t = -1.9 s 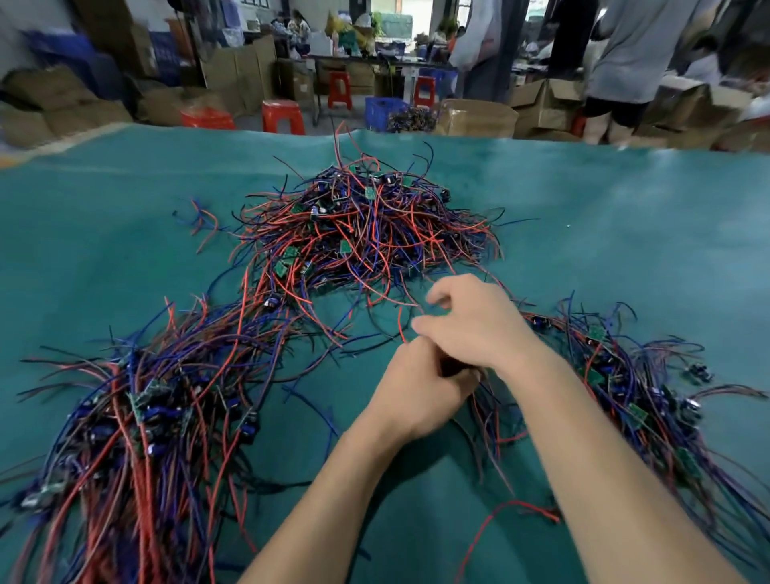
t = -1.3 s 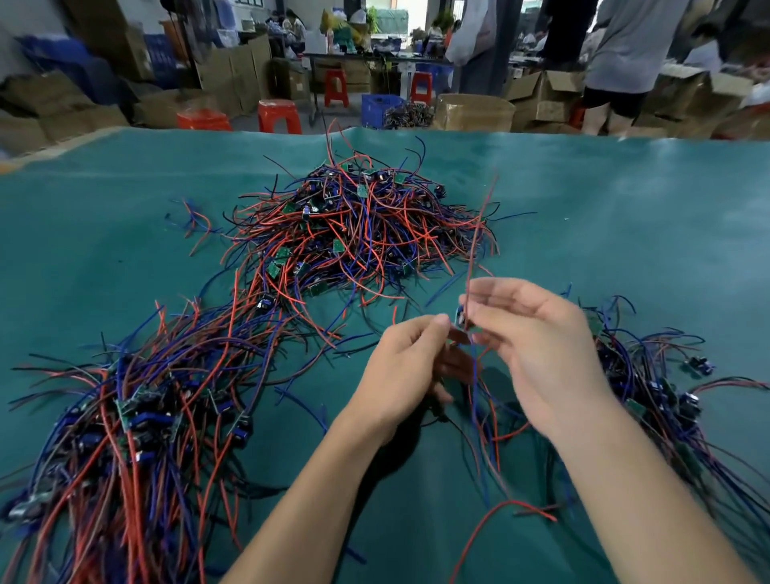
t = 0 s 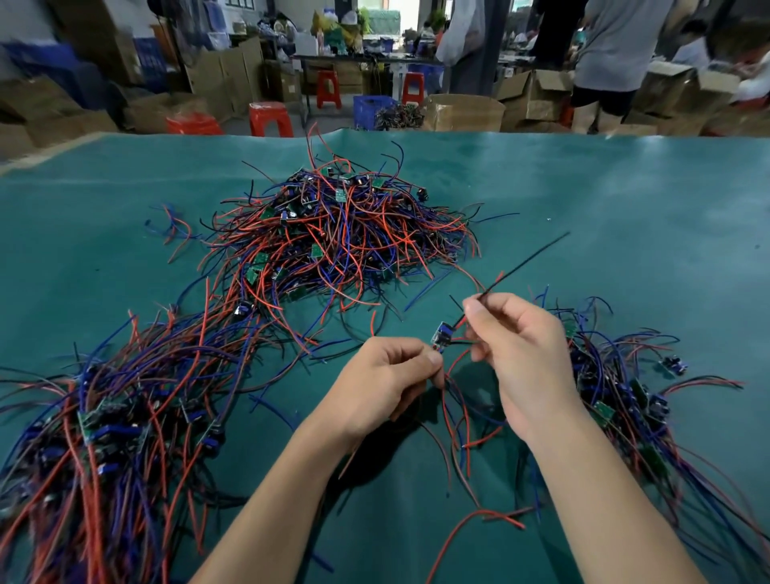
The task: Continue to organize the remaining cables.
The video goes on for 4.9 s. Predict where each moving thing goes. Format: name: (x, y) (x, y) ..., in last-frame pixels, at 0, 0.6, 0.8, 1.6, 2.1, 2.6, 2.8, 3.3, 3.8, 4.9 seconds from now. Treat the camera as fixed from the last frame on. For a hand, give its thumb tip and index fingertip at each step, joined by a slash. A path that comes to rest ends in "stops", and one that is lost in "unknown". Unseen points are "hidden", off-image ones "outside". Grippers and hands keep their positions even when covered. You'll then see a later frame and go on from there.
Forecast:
small circuit board with red, black and blue wires: (443, 335) (458, 319) (427, 295) (479, 287) (359, 361) hidden hidden hidden hidden hidden
small circuit board with red, black and blue wires: (242, 309) (242, 309) (242, 309) (242, 309) (242, 309) (242, 309) (242, 309) hidden hidden (384, 326)
left hand: (438, 353)/(438, 385) (425, 344)/(449, 342) (409, 329)/(431, 324) (380, 309)/(405, 309) (356, 362)/(373, 376) (244, 411)/(216, 421) (218, 425)/(193, 442) (230, 327)/(219, 331) (237, 313)/(238, 310) (378, 325)/(379, 317)
right hand: (468, 303)/(465, 310) (650, 275)/(653, 275) (511, 281)/(505, 293) (476, 288)/(468, 320) (345, 383)/(374, 404) (377, 362)/(397, 391) (400, 355)/(417, 380) (397, 358)/(413, 380) (397, 358)/(416, 380) (426, 325)/(418, 345)

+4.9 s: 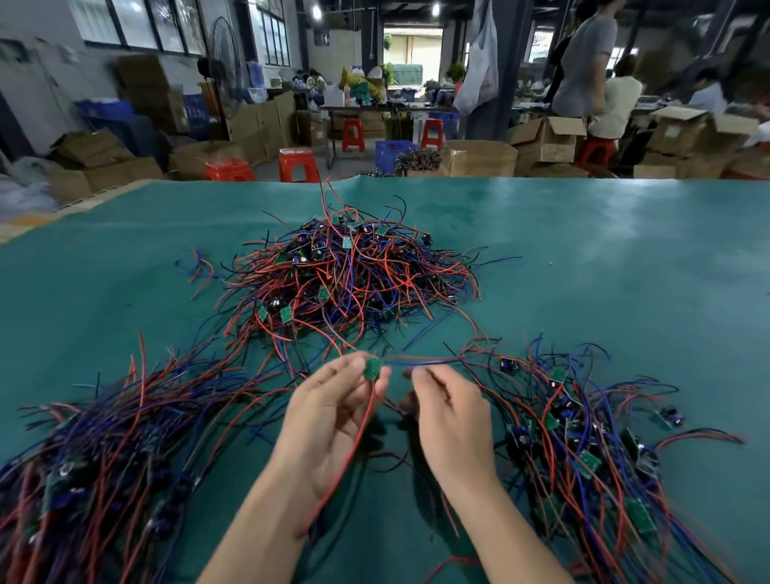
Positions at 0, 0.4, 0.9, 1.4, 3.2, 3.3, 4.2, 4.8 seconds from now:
small circuit board with red, black and blue wires: (373, 367) (400, 389) (417, 399) (402, 373) hidden hidden hidden hidden
small circuit board with red, black and blue wires: hidden hidden hidden hidden hidden (290, 316) (402, 360) (407, 383)
left hand: (368, 366)/(371, 359) (417, 402)/(407, 385) (435, 413)/(416, 407) (414, 398)/(414, 375) unknown
right hand: (415, 367)/(408, 386) (414, 372)/(397, 377) (443, 351)/(447, 370) (393, 369)/(406, 385) (318, 331)/(304, 323) (327, 326)/(314, 323) (412, 367)/(402, 347) (404, 368)/(406, 361)

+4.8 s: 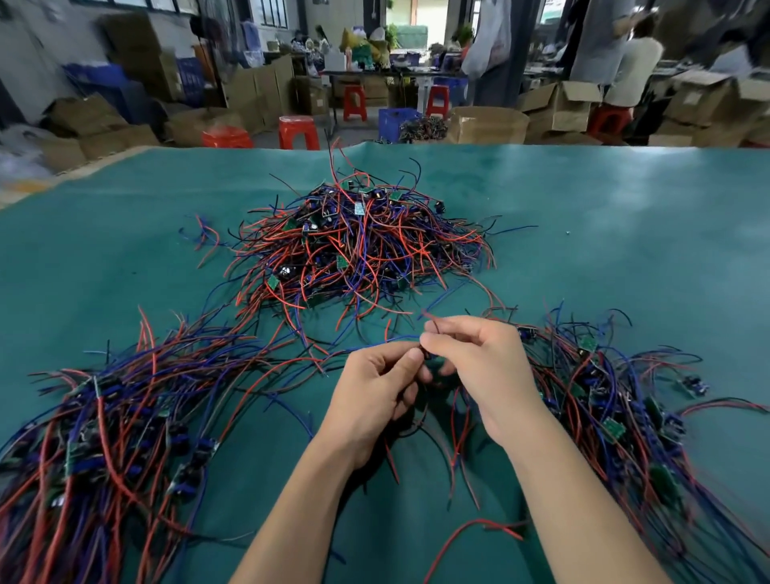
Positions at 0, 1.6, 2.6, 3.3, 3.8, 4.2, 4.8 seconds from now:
small circuit board with red, black and blue wires: (426, 350) (414, 336) (198, 255) hidden hidden hidden hidden
small circuit board with red, black and blue wires: (273, 282) (273, 282) hidden hidden (294, 257) (404, 240) (413, 339)
left hand: (418, 350)/(435, 373) (402, 343)/(421, 351) unknown
right hand: (422, 335)/(425, 328) (621, 290)/(618, 293) (167, 219)/(204, 270) (285, 304)/(272, 293) (298, 252)/(288, 253) (402, 260)/(407, 255) (422, 345)/(415, 323)

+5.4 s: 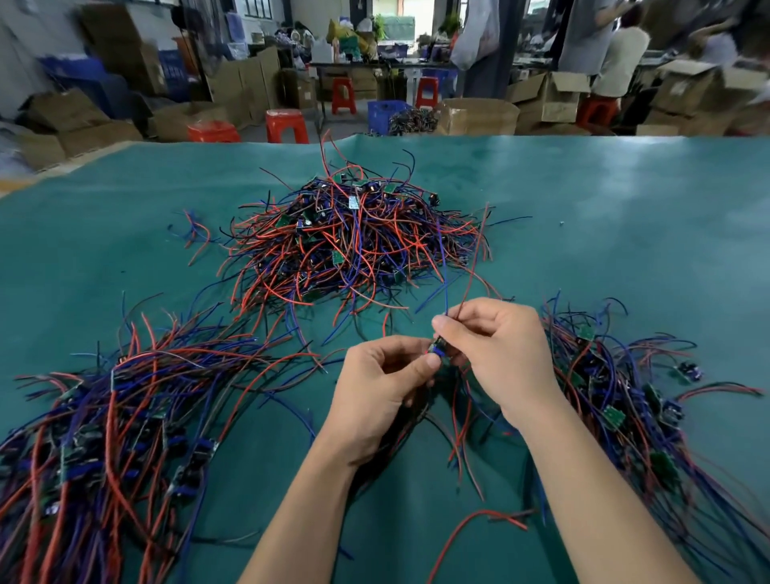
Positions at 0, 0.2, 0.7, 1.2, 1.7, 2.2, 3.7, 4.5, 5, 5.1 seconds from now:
small circuit board with red, black and blue wires: (440, 348) (443, 351) (419, 325) (438, 334) (504, 231) (91, 402) stops
small circuit board with red, black and blue wires: hidden hidden hidden hidden hidden hidden (426, 319) (451, 337) (426, 319) (435, 343)
left hand: (437, 358)/(440, 352) (437, 364)/(439, 356) (418, 339)/(422, 332) (433, 351)/(435, 360) (426, 357)/(432, 371) (416, 360)/(419, 363) (433, 327)/(440, 350) (445, 367)/(446, 365) (425, 338)/(429, 341) (434, 343)/(434, 356)
right hand: (437, 319)/(444, 330) (462, 301)/(474, 314) (554, 268)/(531, 288) (445, 304)/(448, 321) (517, 210)/(501, 225) (266, 311)/(265, 289) (429, 311)/(422, 306) (547, 273)/(544, 282) (433, 313)/(428, 317) (423, 317)/(425, 323)

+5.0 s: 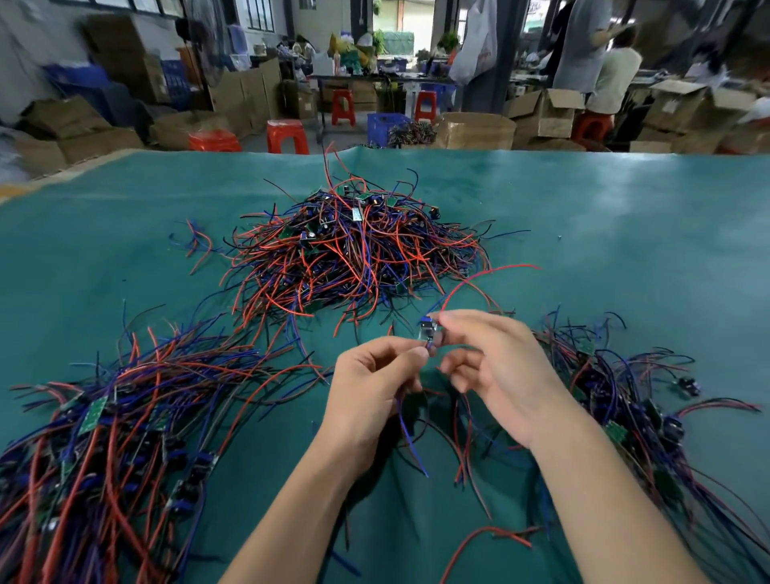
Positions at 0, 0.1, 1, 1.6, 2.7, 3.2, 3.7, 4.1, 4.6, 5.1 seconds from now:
small circuit board with red, black and blue wires: (430, 332) (438, 357) hidden hidden hidden hidden hidden hidden hidden hidden
small circuit board with red, black and blue wires: hidden hidden hidden (399, 283) (406, 329) (416, 337) (433, 348) (439, 348) (461, 361) (452, 338)
left hand: (428, 352)/(433, 355) (437, 357)/(438, 370) (425, 368)/(438, 373) (419, 372)/(432, 365) (411, 342)/(443, 355) (415, 355)/(446, 384) (426, 369)/(435, 409) (434, 366)/(450, 394) (450, 369)/(462, 400) (441, 360)/(458, 384)
right hand: (436, 327)/(431, 330) (427, 331)/(428, 337) (469, 305)/(475, 310) (398, 268)/(395, 282) (435, 352)/(436, 347) (445, 341)/(445, 359) (438, 343)/(423, 348) (448, 338)/(439, 344) (578, 291)/(564, 312) (442, 336)/(452, 359)

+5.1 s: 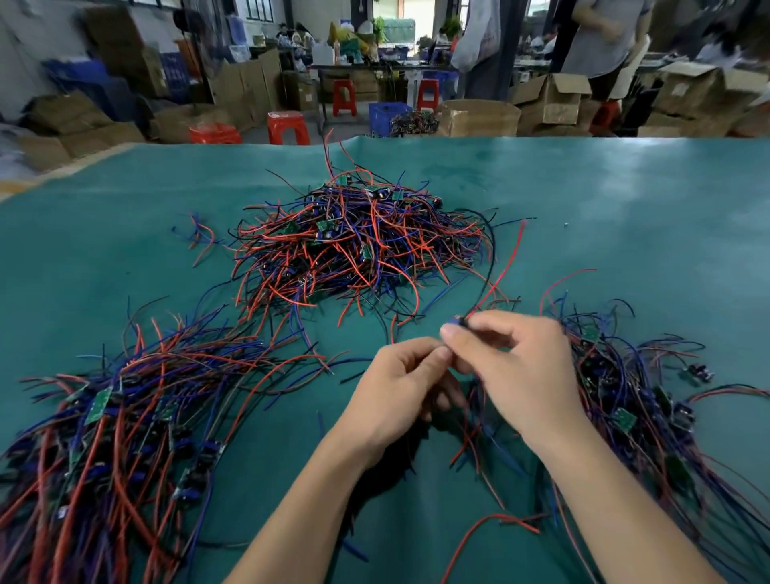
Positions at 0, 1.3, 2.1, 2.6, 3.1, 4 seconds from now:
small circuit board with red, black and blue wires: (458, 325) (26, 424) stops
small circuit board with red, black and blue wires: hidden hidden (393, 297) (389, 281) (458, 327) (452, 344)
left hand: (447, 348)/(464, 371) (434, 376)/(455, 384) (437, 356)/(456, 358) (438, 353)/(453, 359) (410, 318)/(433, 327) (434, 336)/(457, 353)
right hand: (448, 323)/(459, 346) (356, 278)/(362, 262) (399, 292)/(396, 297) (390, 273)/(398, 281) (464, 329)/(483, 354) (459, 324)/(454, 329)

